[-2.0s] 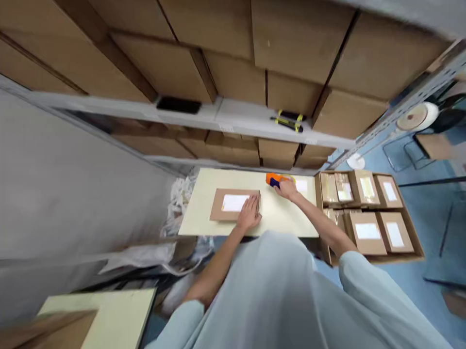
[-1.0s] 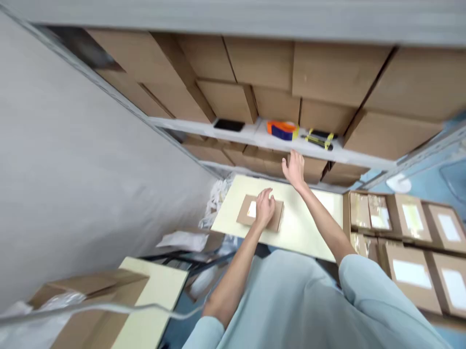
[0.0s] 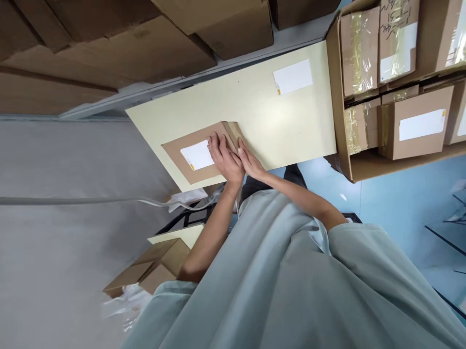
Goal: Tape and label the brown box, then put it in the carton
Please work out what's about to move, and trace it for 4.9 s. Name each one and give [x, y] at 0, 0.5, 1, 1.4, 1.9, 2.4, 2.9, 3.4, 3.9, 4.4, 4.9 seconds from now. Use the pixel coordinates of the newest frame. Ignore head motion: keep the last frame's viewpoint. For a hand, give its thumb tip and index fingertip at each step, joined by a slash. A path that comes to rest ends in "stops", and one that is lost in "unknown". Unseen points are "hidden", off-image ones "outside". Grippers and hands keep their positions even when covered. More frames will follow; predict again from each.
small brown cardboard box: [205, 153] [203, 154] [198, 149] [203, 148] [207, 146] [215, 126] [230, 130] [223, 132] stops
white label with yellow corner: [293, 77] [293, 77] [293, 77] [293, 77] [293, 77] [293, 77] [293, 77] [293, 77] [299, 68] [327, 49] [328, 56]
left hand: [230, 147]/[222, 133] [193, 154]/[187, 140] unknown

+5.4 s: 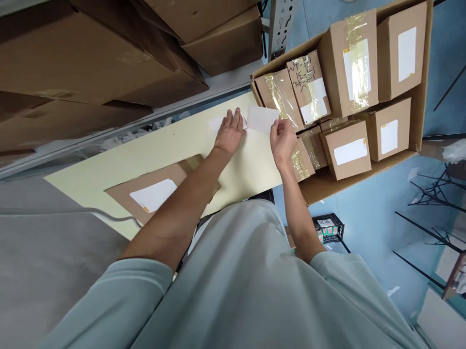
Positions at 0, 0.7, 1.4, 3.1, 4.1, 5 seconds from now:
white label with yellow corner: [263, 119] [153, 199] outside outside [107, 265] [152, 248]
left hand: [248, 127]/[245, 116] [149, 227]/[167, 222] outside/[44, 299] unknown
right hand: [273, 120]/[270, 122] [175, 220]/[178, 215] outside/[64, 288] outside/[21, 333] [131, 274]/[142, 274] [159, 228]/[168, 227]

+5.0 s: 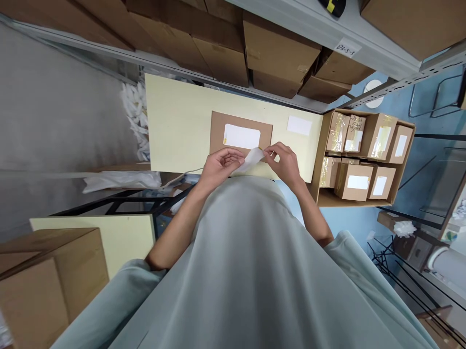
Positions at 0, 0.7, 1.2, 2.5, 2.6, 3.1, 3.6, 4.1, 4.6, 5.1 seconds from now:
small brown cardboard box: [241, 136] [241, 136] [241, 136] [241, 136] [241, 136] [241, 136] [241, 136] [241, 136] [237, 138] [298, 169]
white label with yellow corner: [249, 161] [232, 155] [241, 141] [242, 139] [243, 139] [242, 139] [242, 138] [242, 138] [239, 137] [304, 171]
left hand: [245, 160]/[242, 156] [226, 149]/[225, 147] [222, 138]/[222, 139] [225, 136]/[224, 137] [226, 137]/[225, 137] [238, 139]/[234, 128] [235, 140]/[230, 123] [235, 143]/[236, 125] [222, 149]/[216, 137] [275, 168]/[277, 153]
right hand: [264, 151]/[263, 155] [245, 169]/[245, 176] [257, 138]/[260, 145] [259, 140]/[259, 143] [260, 140]/[259, 143] [250, 143]/[252, 135] [254, 142]/[260, 129] [254, 144]/[257, 130] [260, 154]/[268, 149] [305, 196]/[309, 189]

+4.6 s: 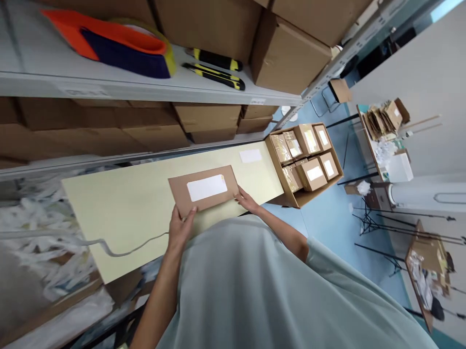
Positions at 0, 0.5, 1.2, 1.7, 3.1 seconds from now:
small brown cardboard box: [205, 190] [273, 185] [312, 178] [313, 175] [309, 175]
white label with yellow corner: [207, 187] [274, 184] [312, 178] [312, 174] [308, 175]
left hand: [195, 206]/[181, 200] [252, 193]/[247, 183] [298, 172]/[298, 169] [297, 167]/[297, 164] [295, 177]/[293, 171]
right hand: [233, 192]/[236, 184] [286, 202]/[286, 196] [312, 193]/[310, 192] [312, 189]/[310, 190] [305, 186]/[304, 184]

